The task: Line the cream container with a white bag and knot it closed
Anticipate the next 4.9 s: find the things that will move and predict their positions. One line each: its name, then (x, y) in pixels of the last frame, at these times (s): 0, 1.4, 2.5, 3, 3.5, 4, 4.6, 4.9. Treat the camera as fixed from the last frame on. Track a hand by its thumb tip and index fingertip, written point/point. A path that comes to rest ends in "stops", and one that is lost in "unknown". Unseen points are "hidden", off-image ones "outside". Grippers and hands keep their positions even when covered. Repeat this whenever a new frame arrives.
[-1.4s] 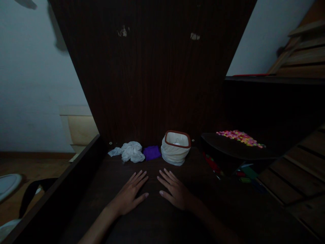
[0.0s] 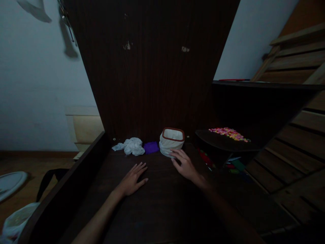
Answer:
cream plastic container: (172, 144) (170, 153) (150, 178) (149, 178) (152, 179) stops
white plastic liner bag: (171, 144) (169, 154) (150, 178) stops
brown square rim ring: (174, 134) (172, 142) (150, 167) (149, 167) (152, 147) (173, 143) (188, 166) (189, 167)
left hand: (147, 180)/(149, 168) (148, 176)/(146, 160) (151, 193)/(143, 163) (150, 194)/(143, 164) (150, 195)/(144, 165) (150, 196)/(145, 167) (149, 199)/(140, 164) (144, 210)/(135, 164)
right hand: (173, 159)/(168, 155) (180, 149)/(177, 150) (164, 184)/(160, 182) (163, 178)/(159, 180) (166, 157)/(164, 160) (181, 152)/(179, 153) (195, 178)/(193, 179) (196, 183)/(193, 181)

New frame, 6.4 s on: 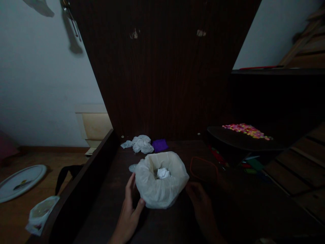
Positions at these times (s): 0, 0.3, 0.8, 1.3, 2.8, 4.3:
white plastic liner bag: (161, 181) (161, 183) (161, 183) (162, 185) (164, 161) (167, 153)
left hand: (143, 195)/(134, 175) (142, 198)/(133, 176) (138, 196)/(133, 180) (138, 194)/(132, 177) (145, 134)/(141, 139) (166, 146)/(160, 137)
right hand: (186, 186)/(185, 186) (184, 189)/(185, 180) (196, 190)/(198, 177) (208, 193)/(211, 182) (190, 167)/(190, 171) (165, 133)/(163, 130)

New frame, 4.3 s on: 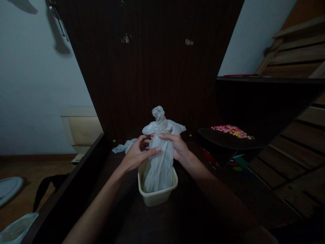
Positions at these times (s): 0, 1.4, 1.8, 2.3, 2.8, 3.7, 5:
white plastic liner bag: (160, 156) (158, 169) (159, 171) (159, 169) (158, 168) (160, 170) (174, 184)
left hand: (159, 148)/(153, 140) (165, 152)/(163, 155) (171, 154)/(168, 161) (169, 160)/(166, 160) (167, 157)/(165, 159) (166, 160)/(165, 148) (179, 166)/(156, 150)
right hand: (158, 136)/(156, 133) (175, 153)/(161, 129) (168, 155)/(150, 143) (178, 148)/(177, 148) (186, 143)/(180, 144) (167, 153)/(153, 142) (159, 155)/(153, 148)

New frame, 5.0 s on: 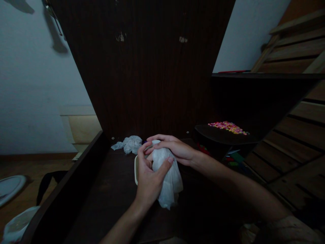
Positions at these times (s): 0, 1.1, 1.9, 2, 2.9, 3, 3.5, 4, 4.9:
white plastic liner bag: (167, 174) (161, 171) (157, 164) (158, 162) (152, 164) (151, 164) (151, 164) (150, 164) (153, 161)
left hand: (171, 157)/(151, 144) (180, 175)/(173, 174) (149, 170)/(160, 166) (146, 169)/(157, 167) (142, 145)/(150, 144) (144, 145)/(152, 141) (158, 151)/(160, 149) (154, 146)/(155, 147) (154, 147)/(150, 138)
right hand: (153, 148)/(148, 141) (155, 146)/(153, 133) (157, 149)/(157, 129) (160, 148)/(158, 128) (160, 149)/(151, 132) (160, 149)/(151, 132) (156, 148)/(148, 136) (156, 147)/(148, 137) (159, 146)/(152, 139)

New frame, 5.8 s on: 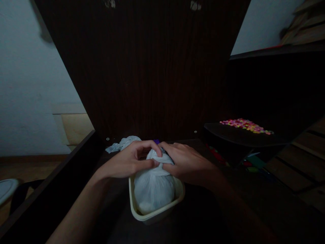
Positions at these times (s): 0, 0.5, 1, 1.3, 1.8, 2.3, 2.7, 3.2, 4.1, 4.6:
left hand: (160, 165)/(162, 159) (161, 159)/(158, 153) (157, 161)/(161, 148) (160, 163)/(161, 149) (157, 155)/(157, 136) (158, 158)/(157, 137) (161, 165)/(162, 144) (155, 159)/(155, 138) (151, 162)/(156, 164) (151, 158)/(153, 159)
right hand: (164, 163)/(159, 156) (167, 157)/(161, 143) (166, 160)/(154, 146) (164, 160)/(150, 148) (163, 160)/(152, 138) (165, 156)/(153, 139) (166, 156)/(157, 137) (165, 158)/(157, 137) (164, 165)/(153, 145) (164, 160)/(157, 142)

